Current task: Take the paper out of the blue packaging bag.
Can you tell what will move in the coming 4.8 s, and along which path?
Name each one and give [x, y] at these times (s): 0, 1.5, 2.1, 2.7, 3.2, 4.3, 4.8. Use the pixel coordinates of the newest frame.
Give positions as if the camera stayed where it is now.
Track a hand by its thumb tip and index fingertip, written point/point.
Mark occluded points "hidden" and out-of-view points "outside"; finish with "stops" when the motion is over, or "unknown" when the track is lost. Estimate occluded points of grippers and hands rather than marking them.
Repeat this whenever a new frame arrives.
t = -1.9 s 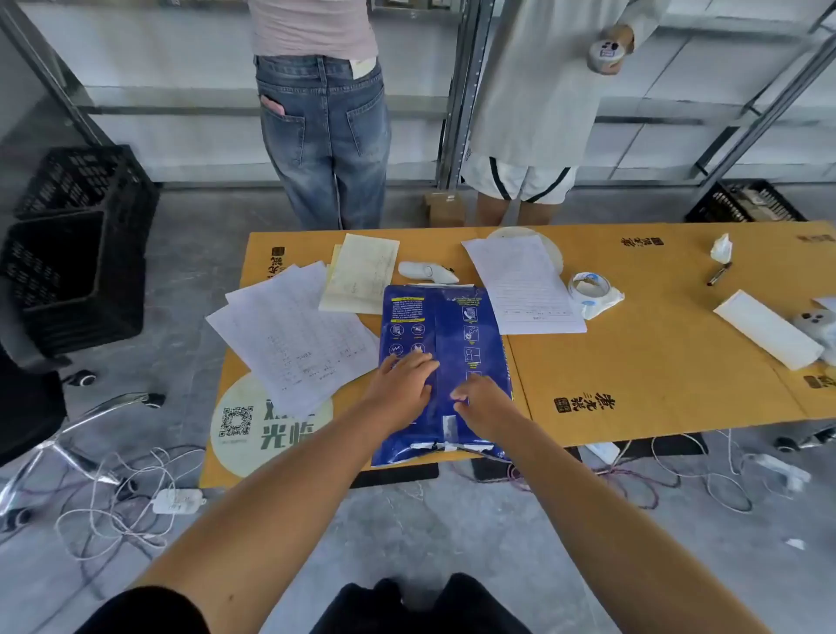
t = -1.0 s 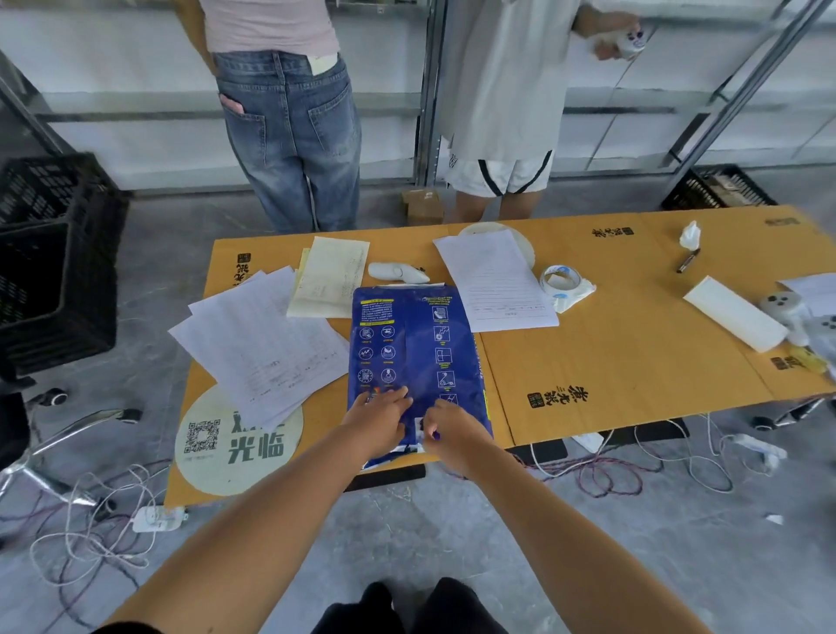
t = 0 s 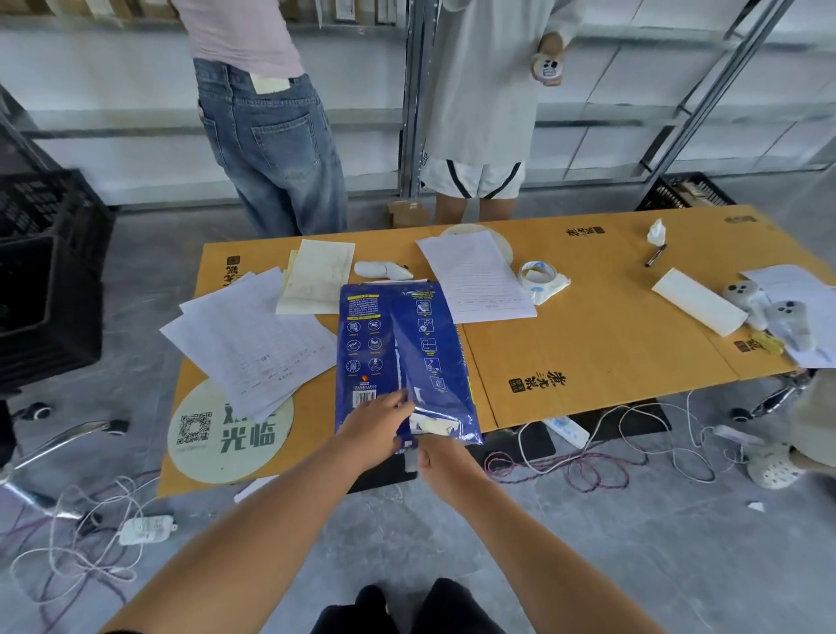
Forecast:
left hand: [401, 439]/[413, 397] [346, 396]/[350, 372] [341, 407]/[346, 376] [342, 411]/[352, 387] [351, 416]/[365, 392] [338, 425]/[340, 435] [348, 426]/[338, 425]
right hand: [429, 459]/[430, 469] [450, 412]/[449, 373] [450, 411]/[452, 377] [447, 412]/[449, 381] [447, 412]/[447, 383] [467, 414]/[474, 404] [472, 417]/[467, 399]

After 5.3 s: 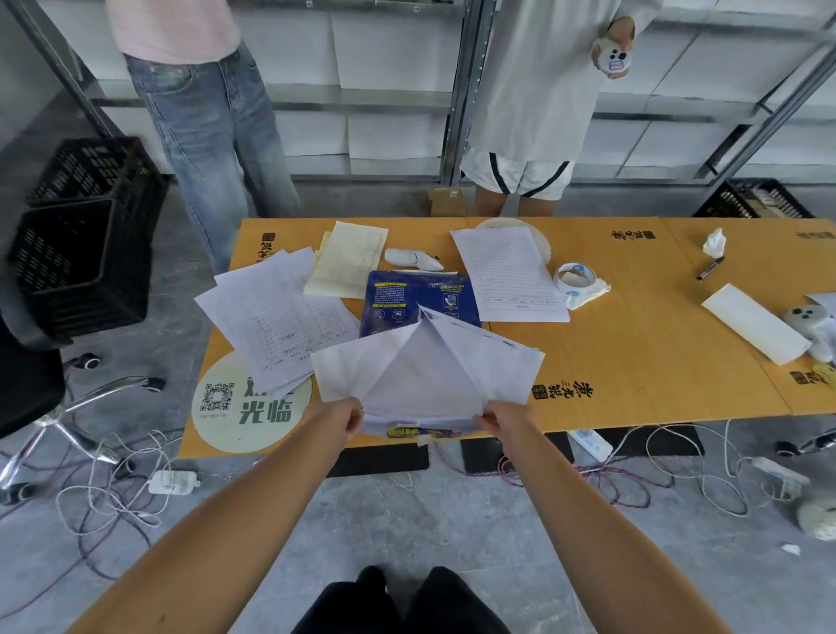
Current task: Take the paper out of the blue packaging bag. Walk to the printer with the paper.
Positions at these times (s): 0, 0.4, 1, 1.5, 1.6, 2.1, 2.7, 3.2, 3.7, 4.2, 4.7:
blank white printer paper: [422, 382] [422, 378] [424, 385] [423, 394] [424, 402] [425, 424] [424, 430] [422, 425] [542, 474] outside hidden
left hand: [361, 410]/[353, 411] [363, 408]/[357, 409] [366, 417]/[358, 410] [365, 429]/[361, 422] [365, 435]/[364, 429] [373, 446]/[379, 438] [382, 403]/[373, 406] [369, 431]/[375, 426] [476, 479]/[475, 446] outside unknown
right hand: [481, 410]/[485, 407] [473, 399]/[484, 398] [475, 435]/[479, 422] [471, 434]/[479, 430] [475, 449]/[474, 441] [465, 448]/[460, 445] [467, 411]/[475, 419] [480, 438]/[484, 440] [682, 505]/[651, 482] outside unknown

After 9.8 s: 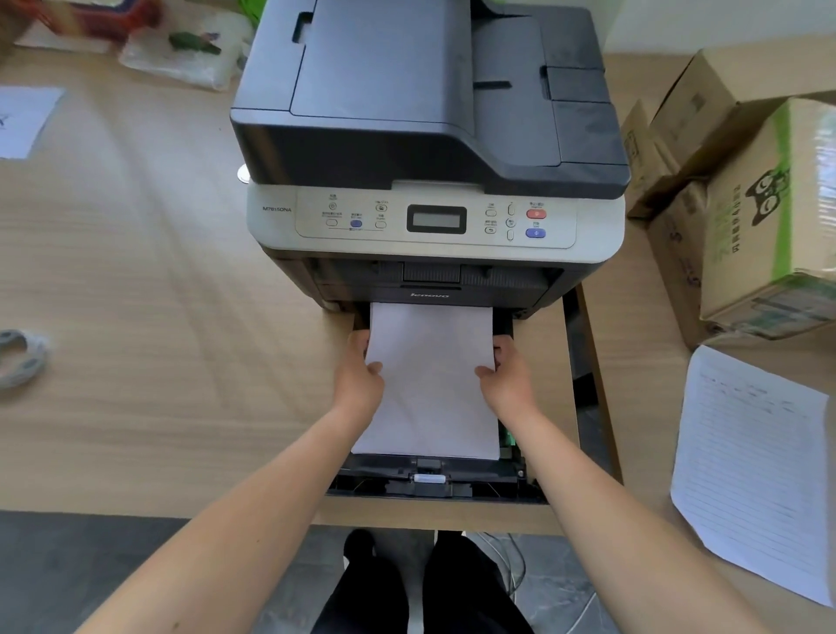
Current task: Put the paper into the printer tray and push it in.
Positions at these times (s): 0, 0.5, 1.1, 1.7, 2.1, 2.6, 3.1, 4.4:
black printer paper tray: [430, 412] [430, 412] [430, 412] [430, 412] [430, 412] [430, 412] [425, 397] [427, 310]
left hand: [367, 370]/[370, 331] [368, 362]/[358, 333] [345, 394]/[348, 393] [335, 399]/[344, 389] [341, 402]/[347, 399] [351, 427]/[336, 428] [311, 454]/[300, 427] [368, 329]/[344, 314]
right hand: [485, 371]/[483, 347] [491, 376]/[498, 340] [525, 402]/[517, 394] [518, 411]/[505, 407] [510, 420]/[510, 393] [556, 443]/[565, 448] [553, 416]/[555, 426] [496, 331]/[511, 315]

